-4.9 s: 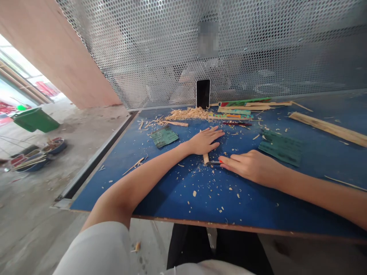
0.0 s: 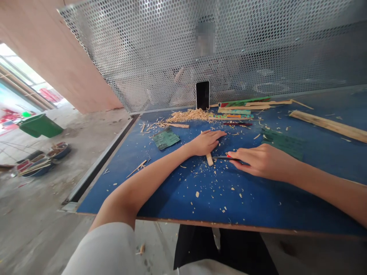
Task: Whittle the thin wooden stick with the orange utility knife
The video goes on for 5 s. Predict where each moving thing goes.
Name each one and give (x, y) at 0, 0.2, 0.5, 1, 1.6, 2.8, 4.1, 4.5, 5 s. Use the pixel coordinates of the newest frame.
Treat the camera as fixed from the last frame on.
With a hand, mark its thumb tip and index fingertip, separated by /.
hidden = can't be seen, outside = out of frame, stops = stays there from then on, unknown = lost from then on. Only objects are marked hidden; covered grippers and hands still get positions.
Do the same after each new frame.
orange utility knife: hidden (234, 157) (235, 158) (237, 145) (239, 142) (231, 158) (226, 161) (224, 161) (223, 160)
left hand: (218, 141)/(228, 135) (218, 139)/(225, 133) (210, 137)/(221, 133) (219, 144)/(221, 133) (209, 141)/(223, 130) (201, 135)/(204, 128) (211, 135)/(211, 131) (210, 140)/(213, 132) (210, 140)/(213, 133)

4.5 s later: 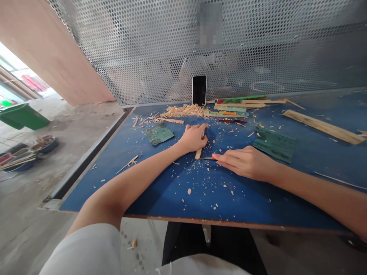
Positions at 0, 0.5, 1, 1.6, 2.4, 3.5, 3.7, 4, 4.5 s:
left hand: (204, 136)/(207, 129) (204, 136)/(207, 130) (206, 135)/(208, 123) (206, 135)/(207, 126) (206, 136)/(210, 126) (207, 135)/(209, 126) (206, 135)/(209, 126) (206, 135)/(209, 126) (203, 135)/(208, 121)

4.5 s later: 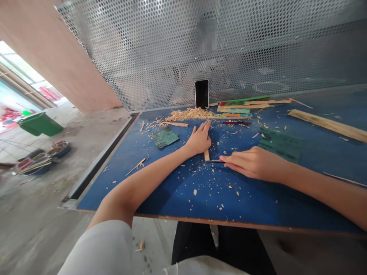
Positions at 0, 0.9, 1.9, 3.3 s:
left hand: (207, 137)/(211, 123) (217, 139)/(235, 116) (217, 139)/(235, 119) (219, 139)/(231, 122)

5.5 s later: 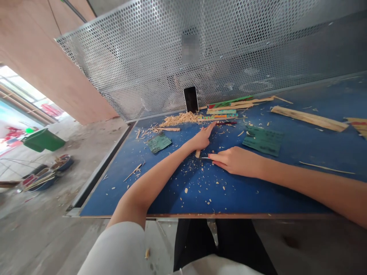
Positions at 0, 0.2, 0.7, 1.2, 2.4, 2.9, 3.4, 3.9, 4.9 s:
left hand: (205, 140)/(217, 121) (204, 140)/(216, 121) (204, 140)/(218, 122) (208, 136)/(213, 127) (208, 135)/(212, 124) (208, 134)/(211, 124) (208, 134)/(210, 123) (199, 134)/(198, 128) (201, 134)/(205, 133)

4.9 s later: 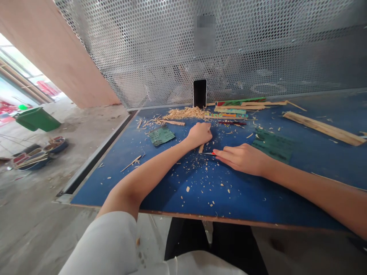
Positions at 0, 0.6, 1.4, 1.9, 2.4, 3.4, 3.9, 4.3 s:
thin wooden stick: (203, 141) (205, 143) (204, 143) (204, 144) (205, 143) (203, 143) (207, 129) (196, 104)
orange utility knife: (217, 154) (218, 156) (218, 156) (217, 155) (218, 156) (217, 155) (229, 151) (231, 151)
left hand: (207, 132)/(211, 130) (210, 132)/(214, 128) (210, 132)/(212, 128) (210, 133)/(212, 130) (211, 133)/(213, 128) (211, 132)/(211, 129) (209, 113)/(209, 117) (192, 79)/(193, 85)
right hand: (221, 159)/(215, 153) (225, 157)/(215, 154) (227, 158)/(215, 154) (225, 158)/(216, 154) (224, 158)/(214, 156) (221, 158)/(214, 153) (229, 154)/(229, 155) (228, 154)/(232, 155)

